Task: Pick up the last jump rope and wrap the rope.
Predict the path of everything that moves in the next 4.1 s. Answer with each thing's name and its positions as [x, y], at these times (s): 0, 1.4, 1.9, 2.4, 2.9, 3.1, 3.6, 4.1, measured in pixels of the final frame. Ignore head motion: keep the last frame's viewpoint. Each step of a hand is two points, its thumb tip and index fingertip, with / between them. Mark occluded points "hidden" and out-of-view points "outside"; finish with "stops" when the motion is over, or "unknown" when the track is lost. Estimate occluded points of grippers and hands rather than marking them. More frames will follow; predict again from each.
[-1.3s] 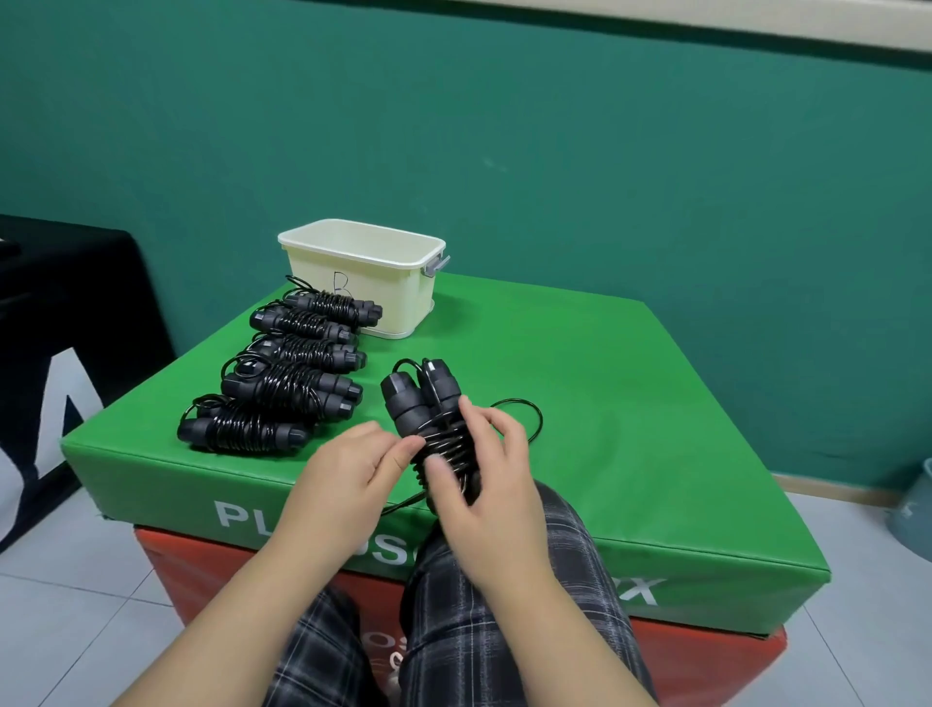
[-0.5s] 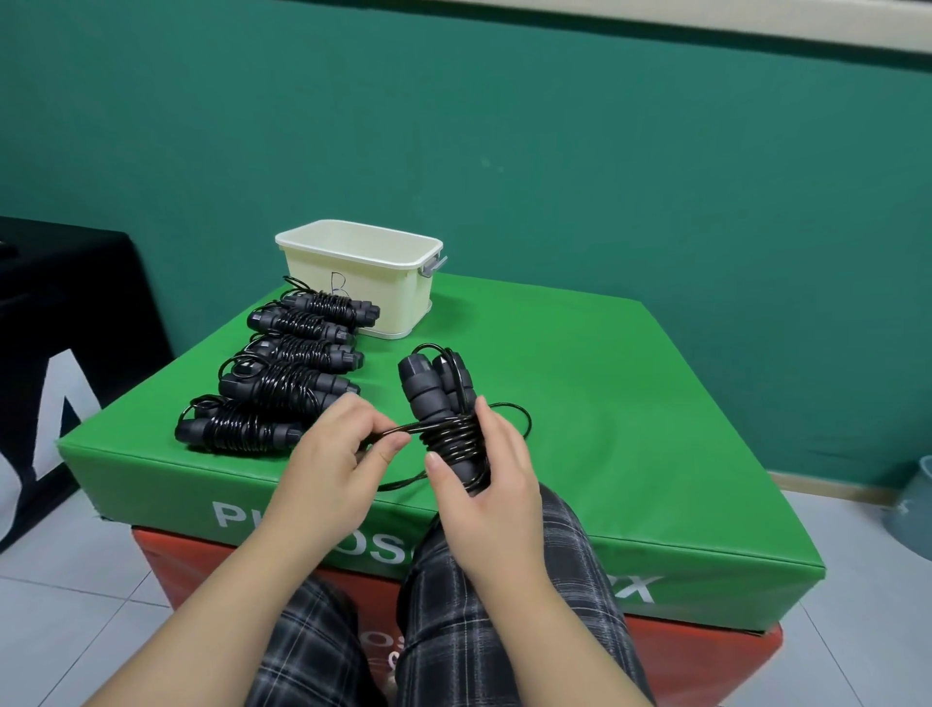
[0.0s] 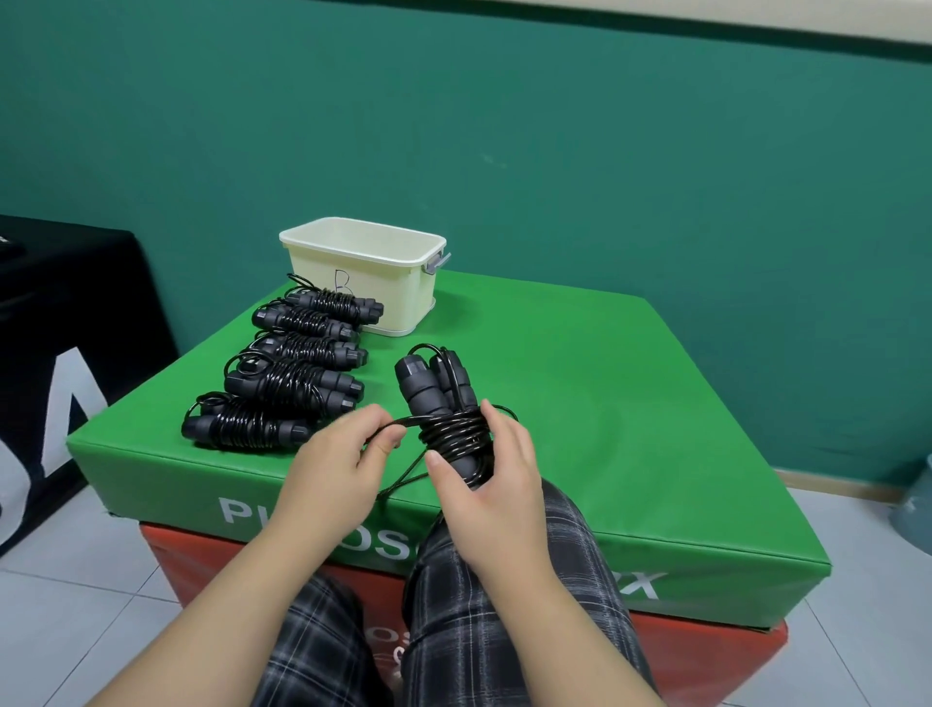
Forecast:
black jump rope: [453, 429] [443, 430] [454, 429] [460, 431] [433, 448] [433, 443] [437, 441] [445, 432]
left hand: [406, 424]/[394, 450] [428, 421]/[410, 457] [438, 436]/[413, 469] [428, 427]/[395, 456] [409, 439]/[439, 420] [405, 444]/[427, 421] [402, 417]/[379, 454] [402, 391]/[388, 415]
right hand: [425, 455]/[472, 395] [417, 458]/[467, 393] [427, 468]/[469, 389] [420, 462]/[469, 391] [417, 475]/[436, 405] [419, 458]/[425, 416] [433, 448]/[430, 422] [429, 440]/[462, 399]

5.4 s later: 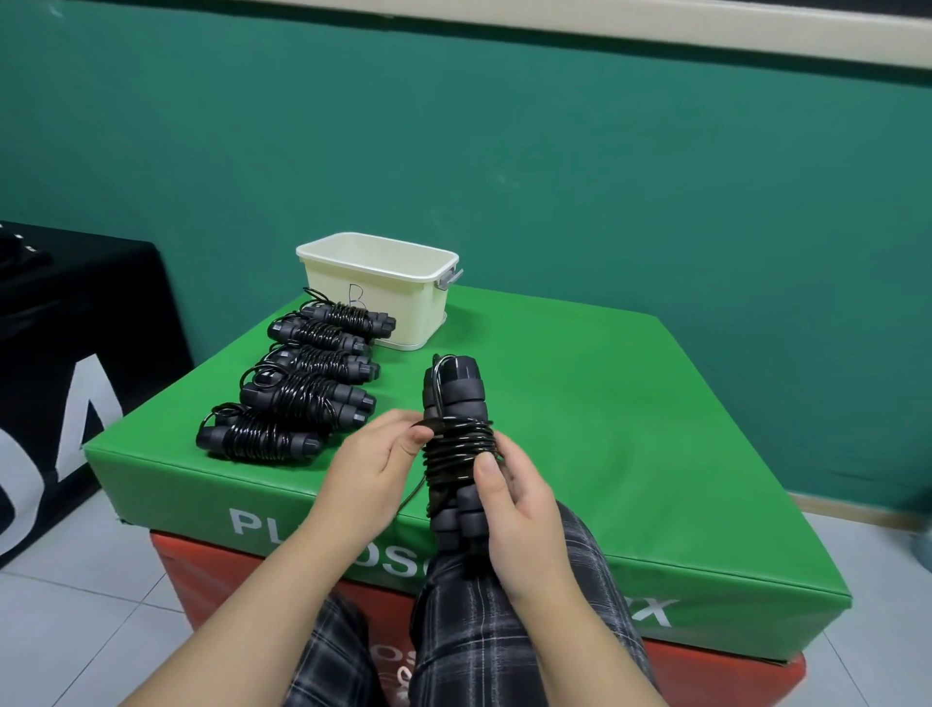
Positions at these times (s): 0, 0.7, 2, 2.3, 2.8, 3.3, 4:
black jump rope: [457, 452] [440, 465] [446, 466] [461, 471] [466, 463] [482, 466] [468, 465]
left hand: [433, 419]/[447, 426] [431, 422]/[378, 479] [430, 451]/[464, 453] [462, 449]/[447, 431] [430, 438]/[436, 437] [469, 453]/[479, 435] [447, 435]/[452, 451]
right hand: [468, 456]/[462, 430] [408, 500]/[458, 431] [434, 501]/[457, 423] [421, 484]/[466, 426] [477, 456]/[498, 419] [432, 476]/[478, 427] [461, 476]/[473, 438]

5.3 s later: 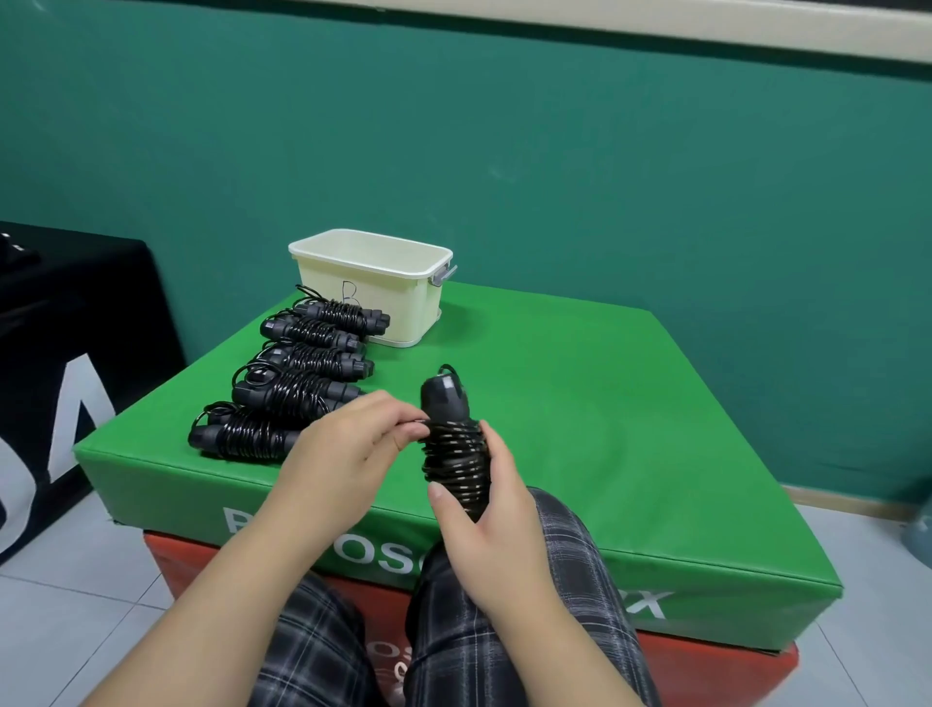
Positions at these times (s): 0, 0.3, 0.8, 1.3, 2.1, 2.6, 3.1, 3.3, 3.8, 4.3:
black jump rope: [456, 455] [453, 459] [436, 457] [453, 455] [441, 473] [462, 487] [476, 500] [468, 504] [465, 502] [498, 528]
left hand: [425, 424]/[429, 423] [424, 427]/[416, 421] [415, 427]/[381, 476] [416, 419]/[404, 453] [487, 448]/[451, 409] [500, 476]/[477, 426] [511, 456]/[490, 418] [501, 460]/[482, 412] [492, 458]/[463, 413] [533, 489]/[509, 459]
right hand: [426, 487]/[464, 419] [432, 501]/[459, 424] [459, 470]/[448, 414] [425, 482]/[471, 412] [458, 464]/[471, 402] [474, 463]/[483, 413] [518, 460]/[506, 443] [501, 450]/[506, 427] [584, 442]/[536, 460] [578, 459]/[538, 479]

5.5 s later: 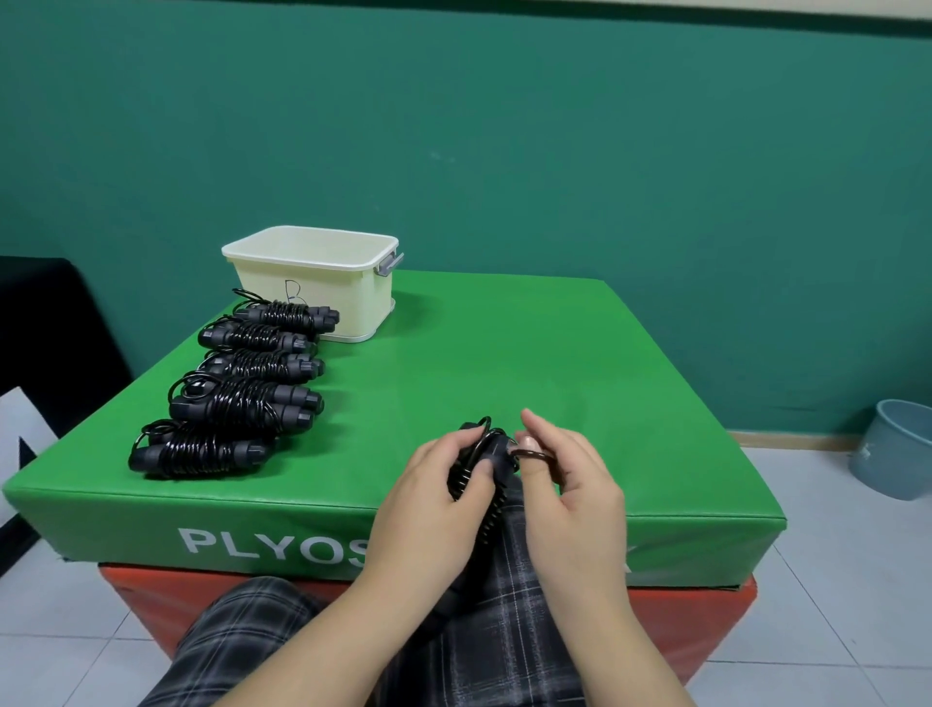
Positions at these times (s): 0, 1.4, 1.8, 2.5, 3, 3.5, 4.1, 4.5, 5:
black jump rope: [485, 506] [461, 514] [462, 515] [491, 520] [493, 522] [505, 520] [519, 522] [509, 520] [475, 530]
left hand: [489, 458]/[490, 423] [466, 446]/[476, 428] [464, 448]/[471, 426] [505, 463]/[500, 440] [511, 466]/[516, 449] [523, 463]/[527, 466] [513, 475]/[516, 468] [502, 455]/[503, 458] [476, 451]/[471, 450]
right hand: [525, 448]/[511, 411] [484, 477]/[471, 396] [497, 456]/[518, 434] [509, 448]/[507, 403] [502, 462]/[478, 433] [519, 446]/[527, 401] [536, 467]/[524, 451] [515, 483]/[510, 449] [505, 485]/[477, 444]

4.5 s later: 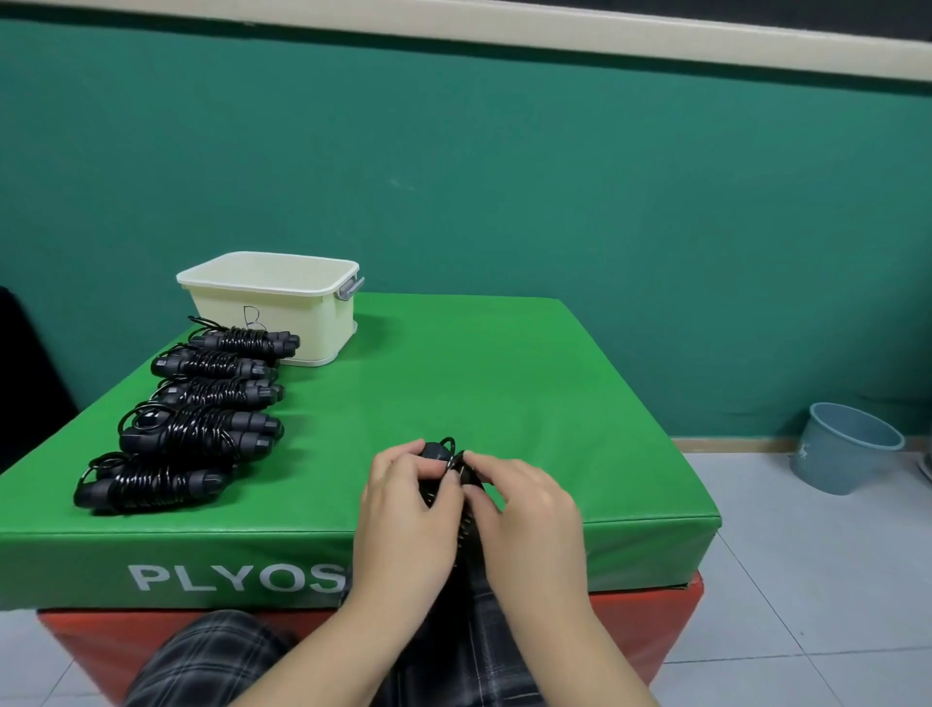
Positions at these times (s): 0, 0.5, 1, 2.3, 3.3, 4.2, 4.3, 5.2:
black jump rope: [460, 532] [429, 544] [442, 541] [411, 484] [403, 480] [398, 449] [401, 450] [348, 421]
left hand: [453, 471]/[454, 473] [430, 468]/[425, 467] [434, 473]/[454, 467] [378, 434]/[374, 450] [397, 448]/[385, 494] [378, 434]/[342, 492] [387, 432]/[369, 509] [306, 391]/[309, 444]
right hand: [466, 497]/[460, 465] [454, 499]/[427, 461] [443, 503]/[437, 463] [388, 516]/[406, 428] [355, 524]/[426, 413] [371, 481]/[415, 451] [366, 482]/[412, 453] [316, 463]/[369, 409]

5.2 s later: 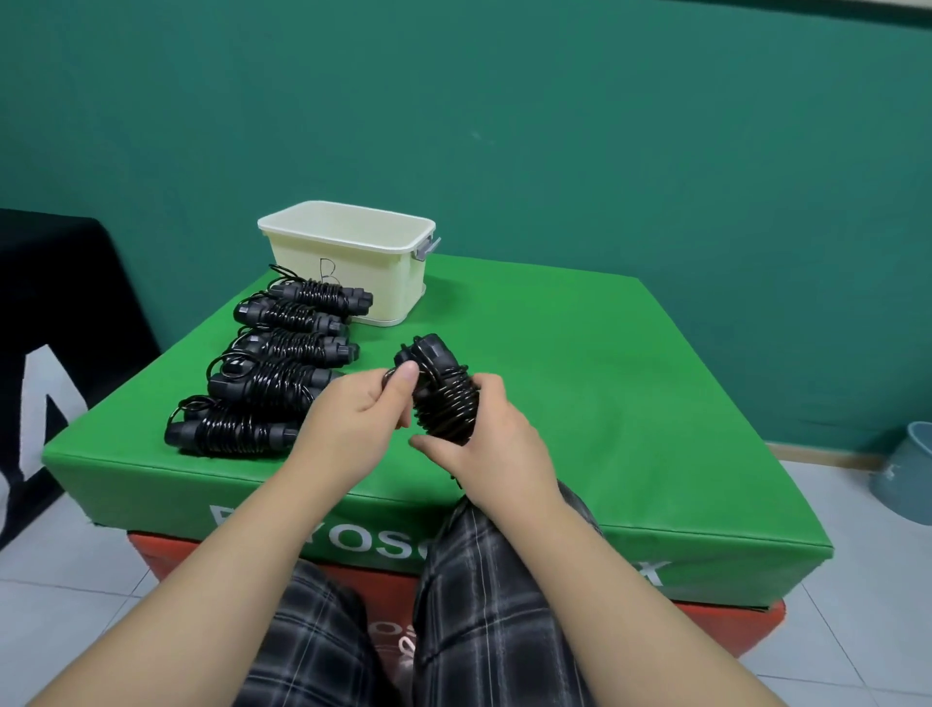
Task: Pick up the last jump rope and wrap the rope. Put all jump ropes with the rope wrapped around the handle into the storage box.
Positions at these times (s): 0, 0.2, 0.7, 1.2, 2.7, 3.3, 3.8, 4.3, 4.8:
black jump rope: [444, 396] [430, 390] [350, 334] [345, 336] [376, 353] [405, 371] [446, 354] [460, 267] [441, 282]
cream storage box marked B: [349, 259] [349, 259] [349, 259] [339, 248] [592, 319] [710, 362] [708, 361] [622, 285] [499, 368]
white plastic box lid: hidden hidden hidden [318, 256] [564, 273] [716, 292] [731, 202] stops
left hand: [410, 362]/[404, 417] [392, 346]/[392, 392] [313, 280]/[322, 325] [304, 294]/[316, 329] [354, 301]/[343, 341] [397, 316]/[383, 357] [435, 299]/[423, 341] [423, 202]/[428, 249] [408, 217]/[412, 264]
right hand: [408, 437]/[462, 385] [415, 388]/[438, 372] [422, 321]/[433, 354] [388, 255]/[374, 223] [642, 349]/[593, 303] [711, 382]/[690, 345] [674, 369]/[704, 383] [627, 367]/[660, 345] [566, 423]/[587, 403]

